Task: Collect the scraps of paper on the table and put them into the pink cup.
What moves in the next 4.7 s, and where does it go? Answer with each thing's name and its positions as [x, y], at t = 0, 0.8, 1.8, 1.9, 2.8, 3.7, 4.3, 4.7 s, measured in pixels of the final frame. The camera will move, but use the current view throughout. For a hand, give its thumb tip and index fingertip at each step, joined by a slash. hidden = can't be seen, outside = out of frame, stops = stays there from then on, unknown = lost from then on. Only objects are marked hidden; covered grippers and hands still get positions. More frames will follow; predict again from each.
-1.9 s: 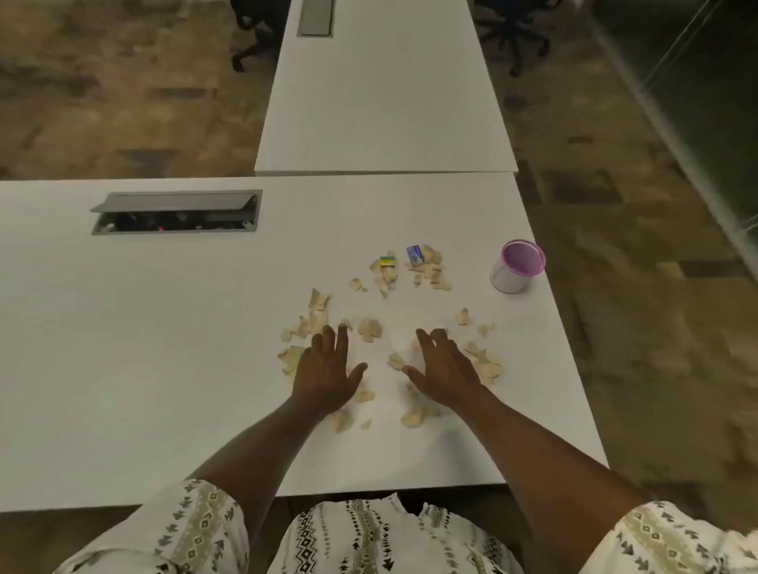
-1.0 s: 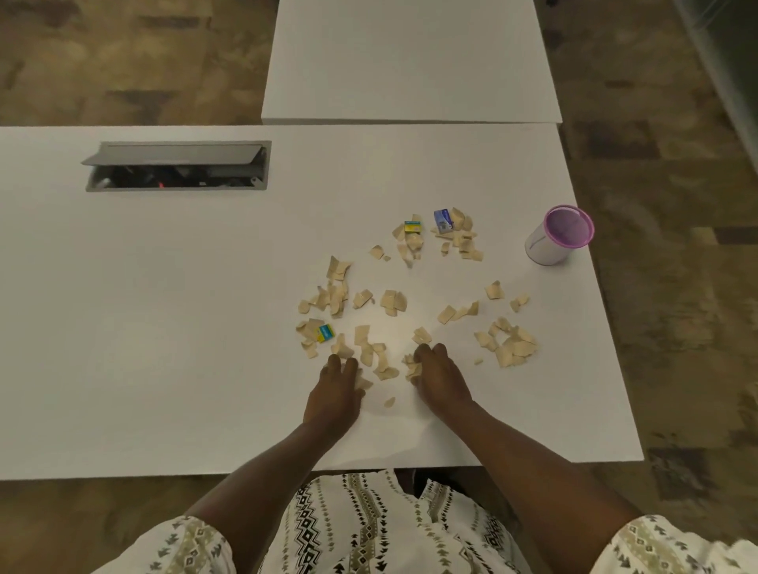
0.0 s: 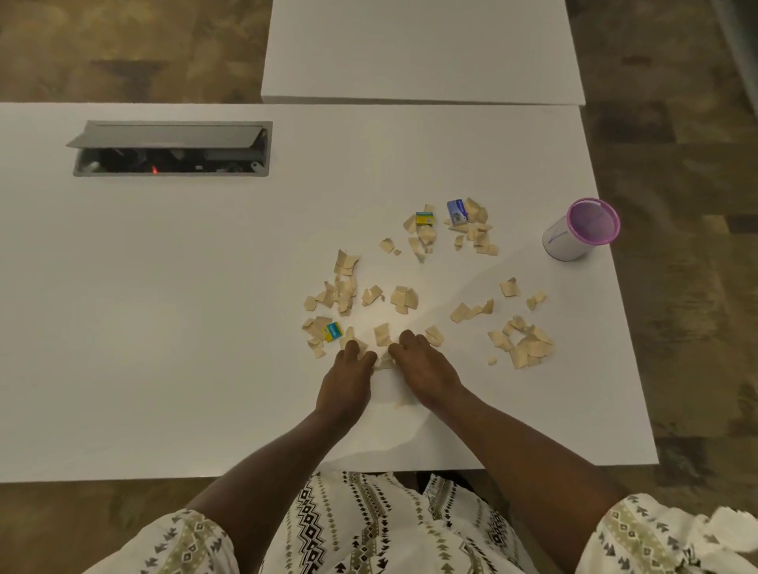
beige paper scraps: [384, 357] [463, 305] [600, 218] [603, 218] [518, 342] [441, 339] [442, 335] [568, 260]
left hand: [369, 368]/[372, 358] [422, 308]/[436, 305] unknown
right hand: [401, 355]/[398, 351] [491, 304]/[482, 303] [608, 211]/[608, 203] [608, 209]/[612, 200] [509, 363]/[537, 332] [456, 342]/[444, 327] [479, 321]/[472, 321] [566, 261]/[560, 258]

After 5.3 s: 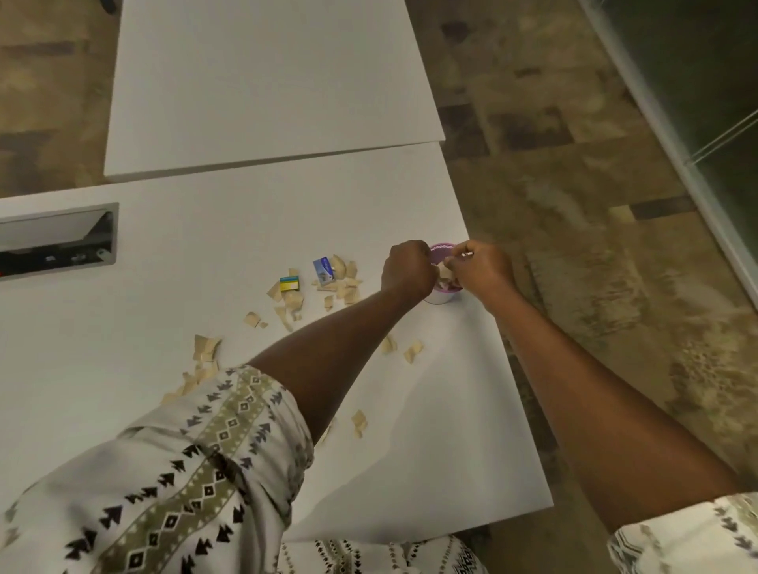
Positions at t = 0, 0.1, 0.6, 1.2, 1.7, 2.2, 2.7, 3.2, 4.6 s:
beige paper scraps: [444, 271] [443, 275] [277, 379] [263, 408] [242, 425] [242, 420] [271, 406] [342, 336] [207, 380]
teal and yellow wrapper: [196, 428] [196, 428] [196, 428] [196, 428] hidden hidden hidden [290, 352] hidden
left hand: [430, 269]/[431, 262] [432, 270]/[431, 258] [363, 340]/[356, 333] [193, 446]/[151, 419] [209, 441]/[206, 417] [221, 447]/[225, 432] [222, 427]/[231, 421] [285, 356]/[291, 347] [393, 296]/[389, 301]
right hand: [452, 260]/[451, 257] [459, 259]/[452, 255] [398, 333]/[404, 319] [307, 411]/[310, 384] [293, 418]/[291, 392] [281, 421]/[257, 397] [299, 394]/[294, 399] [353, 330]/[353, 330] [406, 302]/[411, 301]

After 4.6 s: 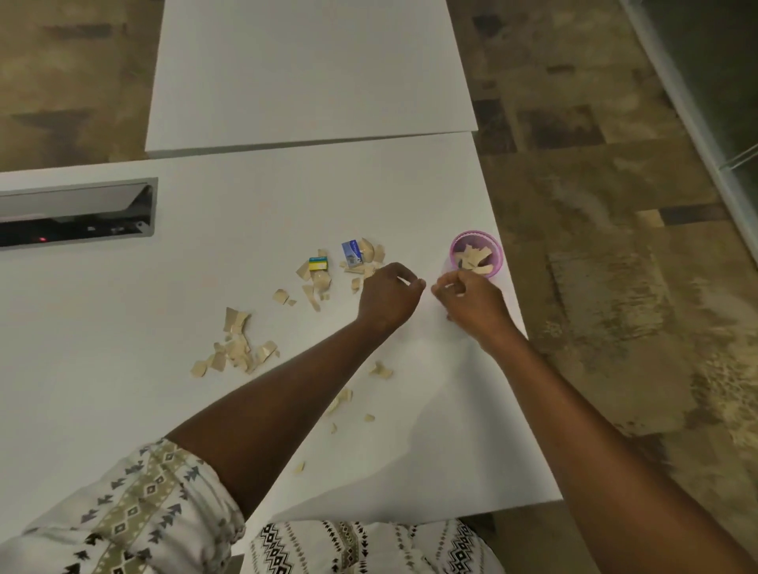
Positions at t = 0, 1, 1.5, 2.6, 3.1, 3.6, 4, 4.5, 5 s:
beige paper scraps: [239, 348] [239, 348] [256, 403] [240, 409] [274, 394] [408, 296] [476, 257] [474, 257] [340, 282]
left hand: [421, 279]/[417, 284] [281, 529]/[296, 471] [249, 440]/[220, 391] [229, 442]/[233, 410] [230, 398]/[244, 393] [350, 310]/[352, 307] [451, 250]/[458, 247] [458, 256]/[457, 255] [323, 318]/[306, 297]
right hand: [434, 286]/[438, 286] [349, 413]/[357, 396] [311, 385]/[331, 345] [290, 393]/[283, 390] [309, 363]/[301, 364] [410, 285]/[408, 279] [479, 240]/[480, 240] [481, 237]/[475, 240] [377, 294]/[387, 278]

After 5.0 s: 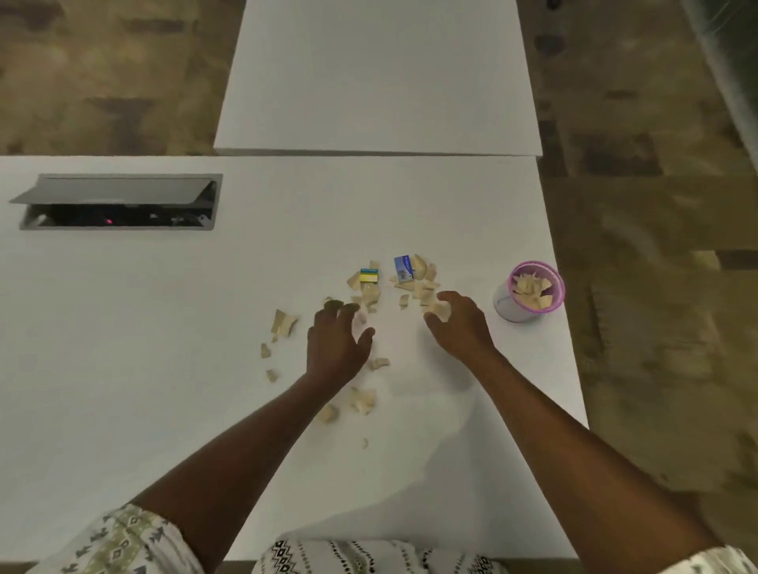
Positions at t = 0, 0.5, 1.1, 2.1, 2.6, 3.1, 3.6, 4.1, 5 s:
beige paper scraps: [391, 296] [364, 302] [327, 378] [333, 368] [343, 355] [497, 301] [547, 287] [545, 291] [335, 368]
left hand: [371, 331]/[355, 308] [316, 371]/[290, 333] [302, 447]/[249, 414] [308, 401]/[313, 376] [313, 353]/[325, 347] [440, 301]/[450, 297] [532, 279]/[540, 272] [532, 285]/[543, 279] [410, 351]/[410, 330]
right hand: [428, 313]/[437, 297] [361, 336]/[360, 296] [349, 437]/[384, 384] [354, 357]/[347, 353] [384, 342]/[375, 342] [509, 294]/[501, 288] [545, 277]/[545, 271] [549, 300]/[540, 275] [500, 307]/[515, 296]

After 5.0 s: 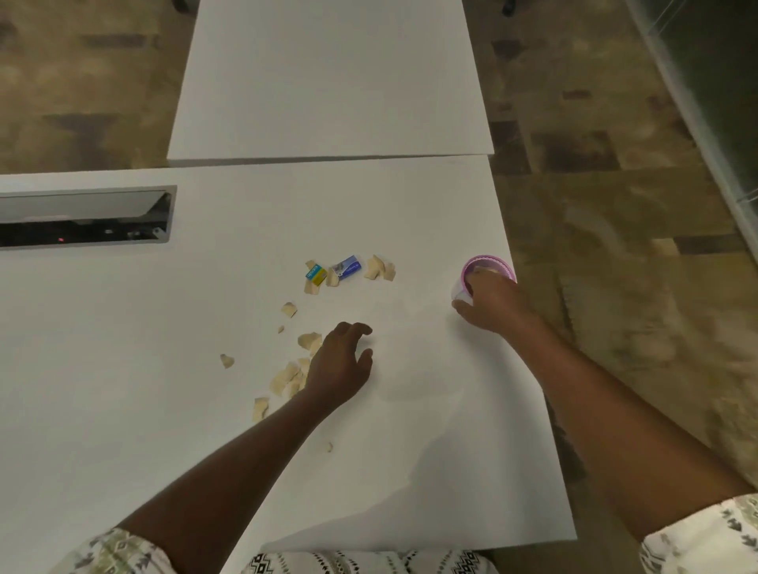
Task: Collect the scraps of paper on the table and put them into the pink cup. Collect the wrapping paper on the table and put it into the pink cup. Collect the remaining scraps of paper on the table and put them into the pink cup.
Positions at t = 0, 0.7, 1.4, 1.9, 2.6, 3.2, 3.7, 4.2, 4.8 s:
beige paper scraps: [293, 374] [293, 374] [293, 374] [293, 374] [293, 374] [293, 374] [293, 374] [295, 377] [295, 336]
blue wrapper: [346, 267] [346, 267] [337, 282] [360, 297] [481, 279] [490, 272] [486, 274] stops
yellow and teal wrapper: [316, 275] [316, 275] [318, 287] [319, 296] [464, 256] [481, 289] hidden hidden hidden
left hand: [370, 351]/[369, 330] [309, 298]/[300, 273] [308, 285]/[316, 275] [304, 307]/[320, 289] [459, 264]/[466, 246] [474, 278]/[481, 261] [403, 335]/[398, 313] [292, 451]/[269, 403] [288, 408]/[268, 368]
right hand: [456, 301]/[470, 290] [354, 284]/[375, 255] [347, 279]/[346, 273] [373, 302]/[367, 296] [503, 281]/[501, 269] [490, 282]/[492, 258] [455, 311]/[466, 278] [337, 486]/[330, 462] [301, 385]/[297, 361]

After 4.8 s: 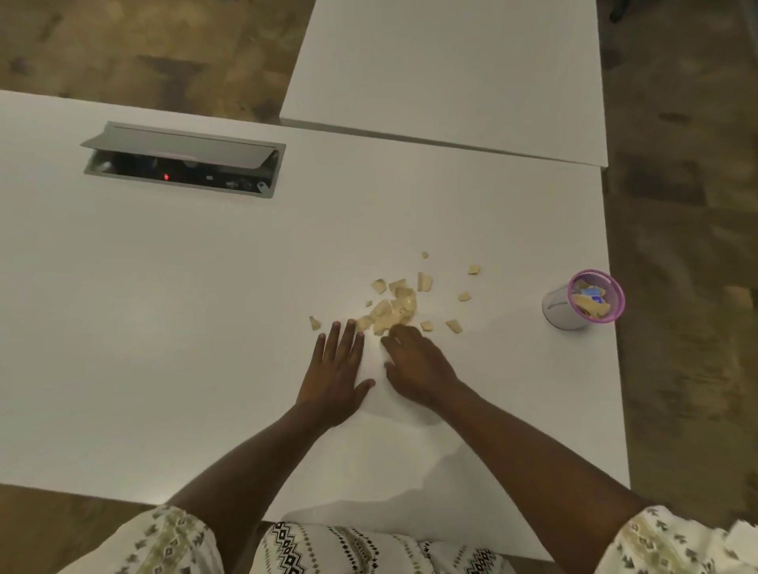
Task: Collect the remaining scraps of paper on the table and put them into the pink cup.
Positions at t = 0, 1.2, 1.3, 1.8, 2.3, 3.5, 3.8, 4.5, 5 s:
beige paper scraps: [388, 312] [392, 307] [391, 313] [401, 321] [531, 288] [599, 292] [410, 327] [410, 327] [398, 317]
left hand: [371, 380]/[355, 338] [378, 316]/[382, 301] [375, 318]/[377, 311] [363, 312]/[373, 315] [485, 281]/[497, 287] [573, 282]/[582, 274] [523, 315]/[526, 303] [367, 384]/[360, 368] [375, 336]/[365, 300]
right hand: [390, 362]/[387, 338] [406, 317]/[397, 302] [410, 319]/[402, 312] [431, 318]/[425, 319] [555, 293]/[550, 293] [568, 323]/[583, 291] [559, 326]/[575, 295] [428, 396]/[430, 382] [438, 322]/[446, 292]

